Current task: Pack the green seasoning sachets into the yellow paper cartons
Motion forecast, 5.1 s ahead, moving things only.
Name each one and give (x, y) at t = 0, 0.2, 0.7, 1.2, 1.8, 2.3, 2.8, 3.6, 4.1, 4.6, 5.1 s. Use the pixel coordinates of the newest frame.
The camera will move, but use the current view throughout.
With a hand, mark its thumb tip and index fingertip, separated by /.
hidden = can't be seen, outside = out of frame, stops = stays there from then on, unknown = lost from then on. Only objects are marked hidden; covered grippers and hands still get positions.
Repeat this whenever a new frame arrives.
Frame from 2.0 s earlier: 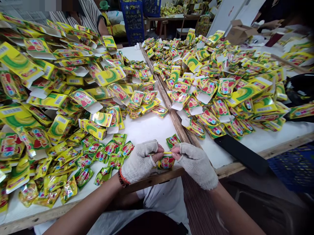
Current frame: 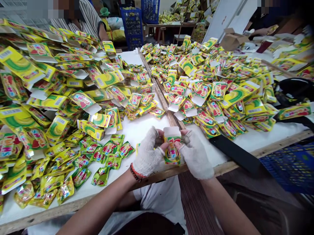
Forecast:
yellow paper carton: (172, 146) (167, 155) (167, 156) (167, 160) (168, 158) (171, 167) (168, 162) (161, 169) (160, 165) (175, 150) (164, 148)
left hand: (170, 143)/(164, 135) (164, 152)/(164, 146) (164, 154)/(164, 150) (165, 155)/(163, 156) (167, 163)/(164, 165) (166, 175)/(168, 174) (154, 159)/(166, 159) (152, 151)/(167, 148) (152, 145)/(166, 148) (162, 150)/(158, 137) (166, 137)/(164, 136)
right hand: (176, 141)/(178, 134) (174, 151)/(174, 143) (173, 150)/(171, 146) (171, 152)/(169, 151) (173, 156)/(171, 158) (179, 170)/(172, 168) (175, 180)/(165, 181) (175, 171)/(166, 168) (177, 172)/(166, 162) (173, 157)/(175, 137) (190, 144)/(187, 132)

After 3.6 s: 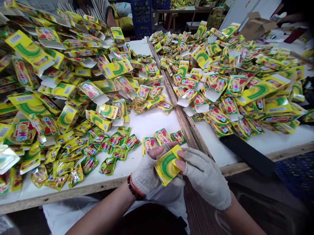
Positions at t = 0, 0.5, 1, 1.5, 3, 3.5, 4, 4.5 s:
yellow paper carton: (169, 164) (169, 160) (186, 146) (176, 143) (168, 136) stops
yellow paper carton: hidden hidden hidden hidden (175, 155) (172, 160) (173, 161) (173, 165)
left hand: (161, 145)/(176, 144) (160, 140)/(175, 144) (173, 145)/(167, 132) (175, 132)/(173, 131) (171, 160)/(177, 157) (165, 160)/(172, 157) (169, 163)/(171, 166) (170, 161)/(171, 161)
right hand: (184, 168)/(174, 164) (184, 168)/(174, 158) (181, 153)/(186, 133) (201, 141)/(198, 129) (181, 158)/(177, 154) (177, 159)/(173, 154) (179, 153)/(174, 151) (179, 162)/(173, 156)

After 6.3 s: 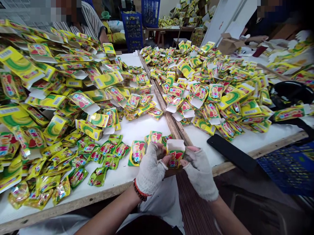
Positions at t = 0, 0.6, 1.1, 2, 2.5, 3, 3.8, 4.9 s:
yellow paper carton: (175, 154) (168, 153) (169, 159) (159, 144) (156, 142) stops
yellow paper carton: hidden hidden hidden hidden (185, 155) (168, 158) (163, 160) (161, 166)
left hand: (170, 155)/(165, 148) (164, 153)/(164, 145) (166, 158)/(168, 158) (158, 142)/(159, 130) (185, 170)/(192, 156) (162, 160)/(161, 152) (153, 166)/(159, 160) (156, 164)/(158, 162)
right hand: (181, 160)/(182, 149) (176, 151)/(172, 143) (174, 157)/(170, 153) (193, 118)/(191, 114) (197, 167)/(194, 163) (177, 160)/(175, 155) (168, 156)/(165, 157) (164, 161)/(161, 159)

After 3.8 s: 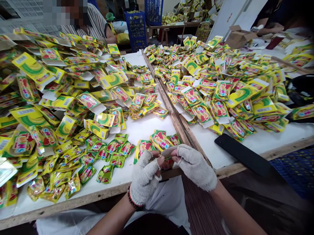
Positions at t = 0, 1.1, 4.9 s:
left hand: (159, 166)/(164, 159) (161, 163)/(164, 162) (181, 164)/(180, 158)
right hand: (173, 156)/(170, 156) (169, 160)/(166, 159) (290, 159)/(264, 146)

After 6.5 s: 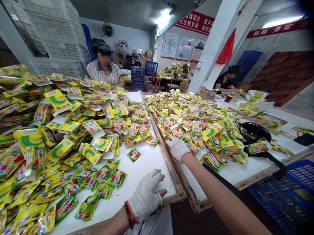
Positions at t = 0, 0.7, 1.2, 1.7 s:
yellow paper carton: hidden (150, 178) (150, 184) (147, 189)
left hand: (162, 191)/(163, 176) (155, 176)/(157, 172) (145, 183)/(144, 175) (144, 180)/(143, 181)
right hand: (172, 145)/(168, 143) (160, 177)/(162, 170) (157, 182)/(159, 177) (154, 179)/(152, 178)

